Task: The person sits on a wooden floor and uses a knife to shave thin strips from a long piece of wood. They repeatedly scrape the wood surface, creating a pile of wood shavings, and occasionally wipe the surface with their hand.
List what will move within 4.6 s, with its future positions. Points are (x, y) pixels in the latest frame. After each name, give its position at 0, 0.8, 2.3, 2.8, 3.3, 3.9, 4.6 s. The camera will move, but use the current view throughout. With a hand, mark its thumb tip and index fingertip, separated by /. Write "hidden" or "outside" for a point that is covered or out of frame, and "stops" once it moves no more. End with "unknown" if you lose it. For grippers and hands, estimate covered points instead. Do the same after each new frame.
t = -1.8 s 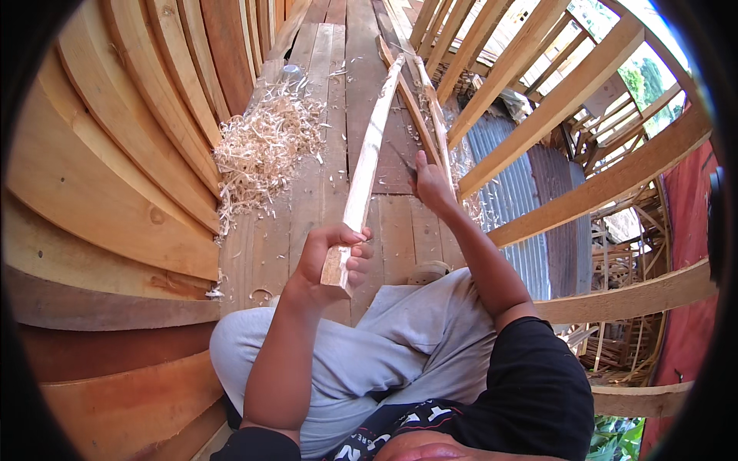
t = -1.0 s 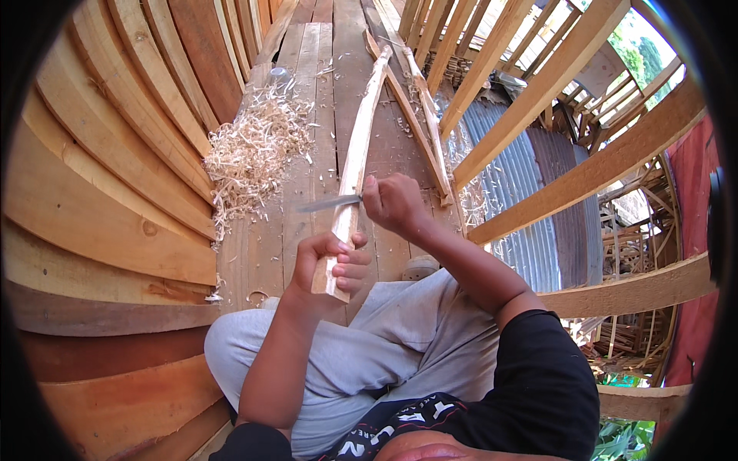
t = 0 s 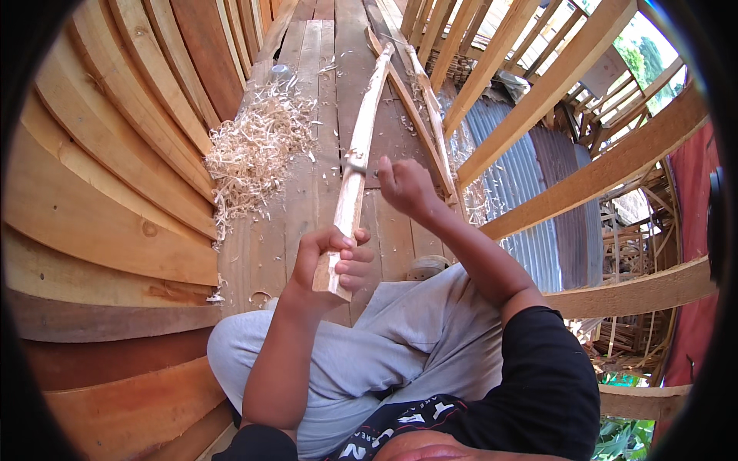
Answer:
long pale wooden stick: (357, 159) (366, 164) (355, 161) (355, 166) (366, 174) (359, 173) (367, 176)
knife with dark handle: (369, 172) (385, 144) (352, 186) (346, 198) (358, 183) (378, 161) (387, 163)
left hand: (343, 243)/(356, 235) (356, 258)/(365, 250) (344, 249)/(350, 242) (344, 250)/(350, 243) (360, 265)/(363, 256) (359, 259)/(362, 250) (372, 267)/(372, 260)
right hand: (384, 159)/(393, 180) (400, 142)/(402, 166) (372, 171)/(382, 194) (365, 179)/(378, 200) (381, 158)/(389, 182) (388, 150)/(395, 171) (397, 148)/(406, 169)

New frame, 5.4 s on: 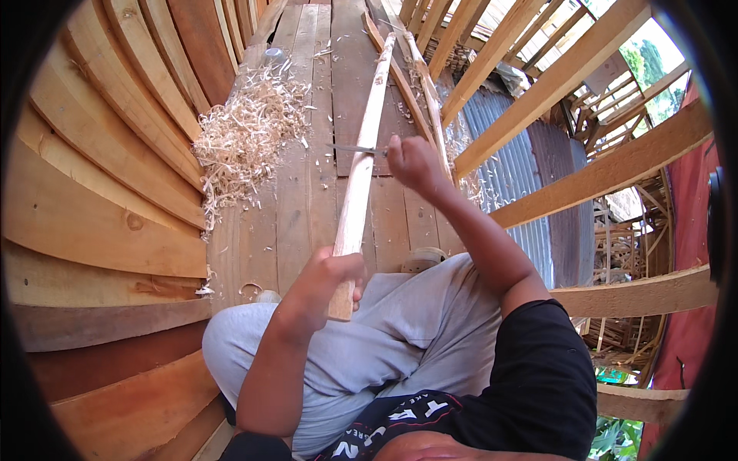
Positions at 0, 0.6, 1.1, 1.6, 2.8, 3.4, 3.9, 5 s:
long pale wooden stick: (363, 161) (368, 157) (365, 158) (361, 154) (382, 162) (356, 161) (362, 159) (368, 165)
knife with dark handle: (378, 151) (401, 118) (387, 153) (388, 140) (416, 143) (364, 201) (394, 156) (387, 160)
left hand: (361, 263)/(363, 255) (365, 263)/(364, 258) (356, 264)/(352, 262) (352, 248)/(351, 246) (368, 275)/(359, 268) (332, 278)/(323, 271) (345, 262)/(334, 259) (352, 276)/(338, 270)
right hand: (393, 138)/(401, 164) (409, 122)/(411, 145) (397, 136)/(403, 156) (392, 134)/(398, 153) (393, 137)/(400, 158) (360, 179)/(374, 199) (390, 141)/(393, 162) (381, 145)/(387, 160)

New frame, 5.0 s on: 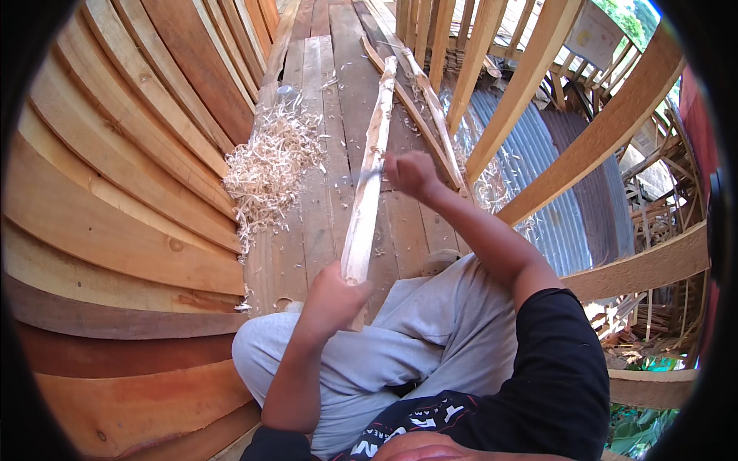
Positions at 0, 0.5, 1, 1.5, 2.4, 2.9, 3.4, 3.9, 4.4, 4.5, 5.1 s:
long pale wooden stick: (370, 179) (360, 183) (374, 184) (359, 184) (350, 174) (356, 167) (361, 167) (354, 168) (334, 151) (340, 146) (342, 147)
knife with dark handle: (377, 172) (370, 173) (414, 131) (373, 166) (408, 167) (379, 205) stops
curved brown wooden strip: (411, 108) (411, 108) (411, 108) (411, 108) (411, 108) (414, 109) (389, 123) (398, 115) (372, 92) stops
left hand: (364, 278)/(355, 275) (357, 281)/(349, 277) (374, 292)/(367, 284) (363, 275)/(363, 275) (341, 257)/(341, 259) (345, 252)/(341, 256) (351, 256)/(345, 257) (345, 248)/(342, 248) (328, 226)/(329, 231) (333, 216)/(336, 222) (338, 219)/(339, 225)
right hand: (387, 159)/(397, 173) (384, 164)/(394, 181) (428, 132)/(433, 149) (387, 153)/(400, 172) (406, 171)/(417, 183) (447, 176)/(451, 172) (412, 183)/(416, 172) (412, 181)/(422, 166) (378, 131)/(377, 116) (383, 115)/(384, 103) (366, 133)/(376, 116)

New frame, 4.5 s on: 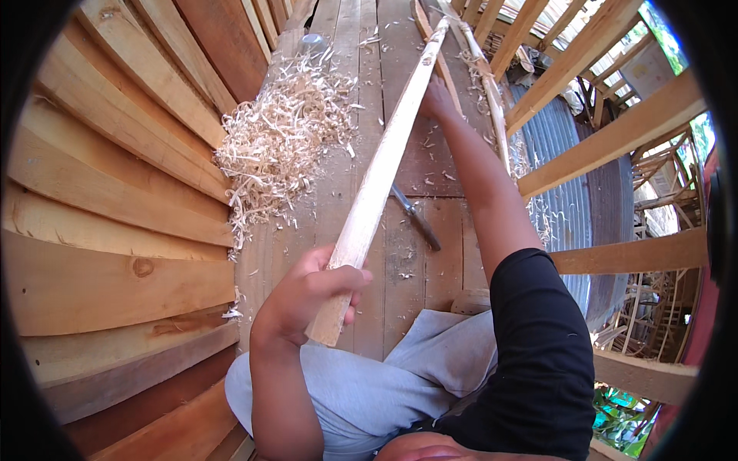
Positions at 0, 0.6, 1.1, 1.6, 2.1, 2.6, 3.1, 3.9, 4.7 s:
long pale wooden stick: (387, 156) (387, 153) (393, 154) (401, 149) (399, 155) (406, 155) (401, 155) (394, 158) (397, 163)
curved brown wooden strip: (442, 67) (442, 67) (443, 87) (464, 75) (472, 97) stops
left hand: (369, 274)/(366, 270) (371, 267)/(366, 264) (369, 257)/(359, 254) (371, 259)/(358, 252) (377, 273)/(368, 264) (387, 271)/(377, 259) (385, 272)/(375, 259) (380, 266)/(371, 260) (389, 262)/(378, 255)
right hand: (416, 95)/(419, 81) (393, 114)/(407, 94) (433, 153)/(452, 127) (482, 145)/(487, 127) (443, 135)/(454, 115) (418, 136)/(414, 123) (409, 148)/(414, 122) (388, 170)/(382, 142) (385, 155)/(399, 123)

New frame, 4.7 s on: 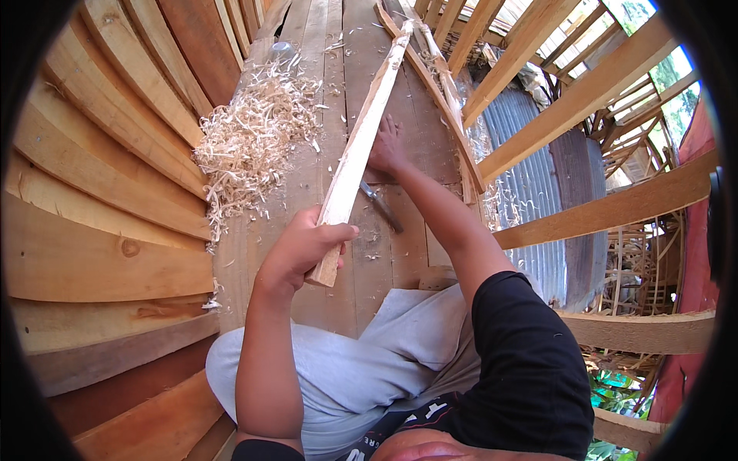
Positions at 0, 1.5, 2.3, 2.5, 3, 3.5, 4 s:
long pale wooden stick: (362, 141) (352, 147) (365, 132) (352, 141) (356, 137) (358, 137) (368, 121)
knife with dark handle: (378, 203) (378, 203) (378, 203) (373, 205) (372, 262) stops
right hand: (357, 146)/(370, 116) (274, 18)/(292, 22) (409, 132)/(418, 127) (365, 200)/(380, 194) (398, 179)/(405, 174) (428, 150)/(444, 144) (406, 143)/(426, 134)

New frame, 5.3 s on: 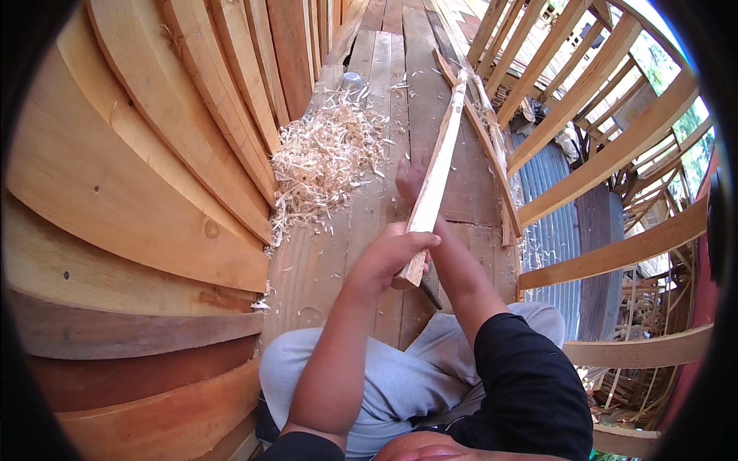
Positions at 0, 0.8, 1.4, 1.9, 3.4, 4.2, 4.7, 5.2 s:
long pale wooden stick: (438, 169) (445, 167) (451, 163) (446, 163) (448, 154) (451, 158) (468, 163) (471, 172)
knife with dark handle: (428, 292) (428, 292) (428, 292) (428, 292) (428, 292) (428, 292) (428, 292) (461, 266)
left hand: (440, 236)/(432, 239) (444, 237)/(436, 240) (450, 238)/(442, 241) (448, 233)/(443, 238) (450, 221)/(447, 231) (442, 222)/(433, 224) (443, 232)/(430, 229) (433, 251)/(427, 249)
right hand: (397, 164)/(413, 150) (421, 154)/(439, 149) (397, 124)/(412, 114) (377, 117)/(377, 114) (362, 111)/(370, 109) (430, 217)/(430, 195) (439, 252)/(442, 243) (445, 259)/(448, 263)

